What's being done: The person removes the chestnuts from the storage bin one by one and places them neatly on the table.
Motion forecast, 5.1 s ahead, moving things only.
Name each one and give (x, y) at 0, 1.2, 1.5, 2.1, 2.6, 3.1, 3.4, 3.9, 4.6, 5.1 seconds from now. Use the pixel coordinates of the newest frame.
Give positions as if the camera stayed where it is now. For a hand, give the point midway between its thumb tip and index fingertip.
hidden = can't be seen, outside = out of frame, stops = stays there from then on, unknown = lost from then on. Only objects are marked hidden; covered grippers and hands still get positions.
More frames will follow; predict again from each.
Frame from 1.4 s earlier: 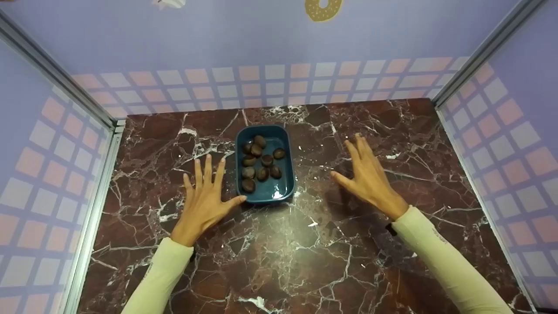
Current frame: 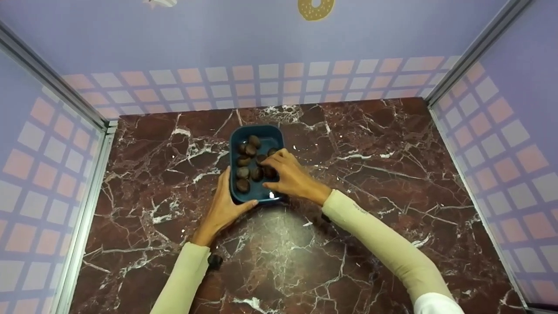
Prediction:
brown chestnut: (255, 174) (255, 175) (257, 173) (284, 156) (302, 157) (312, 160) stops
right hand: (259, 171) (254, 173) (257, 170) (283, 154) (300, 156) (310, 160) (309, 159) (302, 155) (268, 167) (251, 172)

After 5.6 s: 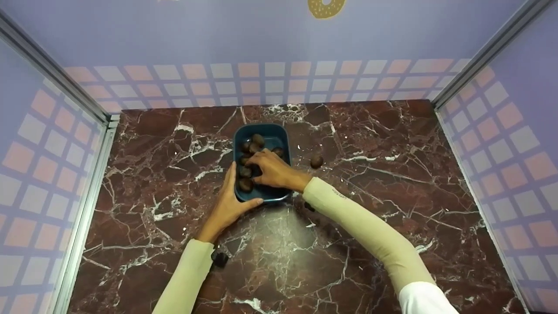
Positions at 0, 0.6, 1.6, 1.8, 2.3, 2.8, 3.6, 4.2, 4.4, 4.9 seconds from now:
brown chestnut: (245, 172) (247, 172) (284, 162) (294, 157) (320, 151) (331, 158) (334, 162) stops
right hand: (244, 170) (243, 170) (281, 159) (292, 155) (317, 150) (328, 154) (332, 158) (309, 156) (299, 158) (281, 164)

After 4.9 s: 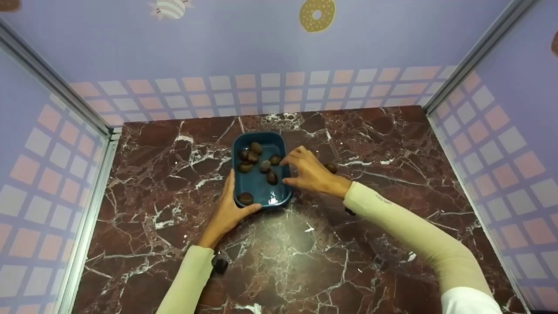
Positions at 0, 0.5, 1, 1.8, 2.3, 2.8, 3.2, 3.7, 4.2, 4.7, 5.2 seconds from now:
brown chestnut: (271, 178) (271, 178) (271, 178) (272, 175) (295, 163) (322, 162) (340, 163) (346, 165) (346, 166) hidden hidden
right hand: (279, 170) (272, 174) (270, 175) (268, 171) (291, 161) (320, 159) (336, 160) (342, 162) (342, 163) (325, 162) (298, 167)

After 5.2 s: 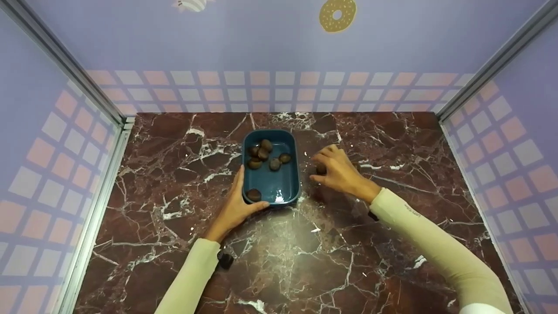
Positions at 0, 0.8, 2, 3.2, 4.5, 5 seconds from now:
brown chestnut: (254, 194) (254, 194) (254, 195) (273, 177) (360, 164) (368, 169)
right hand: (308, 166) (279, 176) (253, 190) (268, 174) (358, 160) (365, 165)

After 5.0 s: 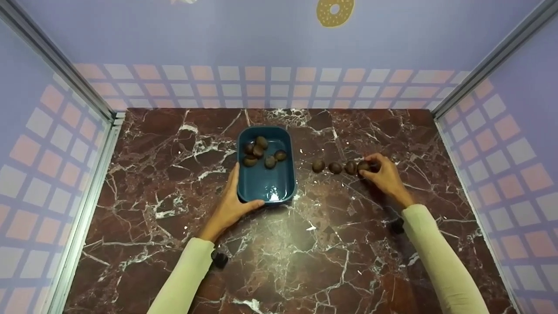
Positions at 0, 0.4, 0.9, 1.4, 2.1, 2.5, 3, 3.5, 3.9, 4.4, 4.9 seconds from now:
brown chestnut: (269, 162) (269, 162) (269, 162) (269, 162) (269, 162) (269, 162) (269, 162) (270, 163) (269, 161) (270, 162) (286, 158)
right hand: (361, 163) (363, 165) (353, 160) (329, 156) (294, 156) (280, 157) (273, 158) (266, 158) (263, 159) (263, 160) (280, 155)

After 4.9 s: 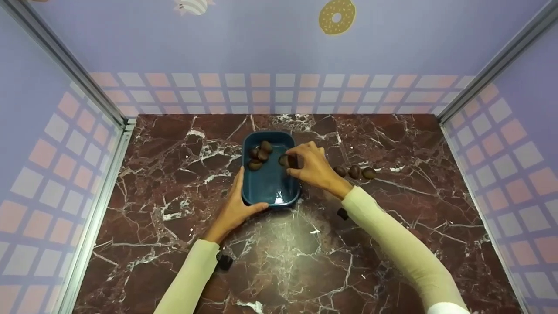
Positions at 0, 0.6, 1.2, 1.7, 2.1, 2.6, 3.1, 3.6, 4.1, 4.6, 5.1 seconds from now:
brown chestnut: (290, 161) (317, 173) (324, 189) (331, 191) (329, 190) (328, 191) (328, 191) (328, 191) (328, 191) hidden hidden
right hand: (284, 159) (314, 171) (321, 187) (327, 187) (327, 187) (322, 175) (298, 164) (283, 159) (278, 161) (281, 163) (281, 166)

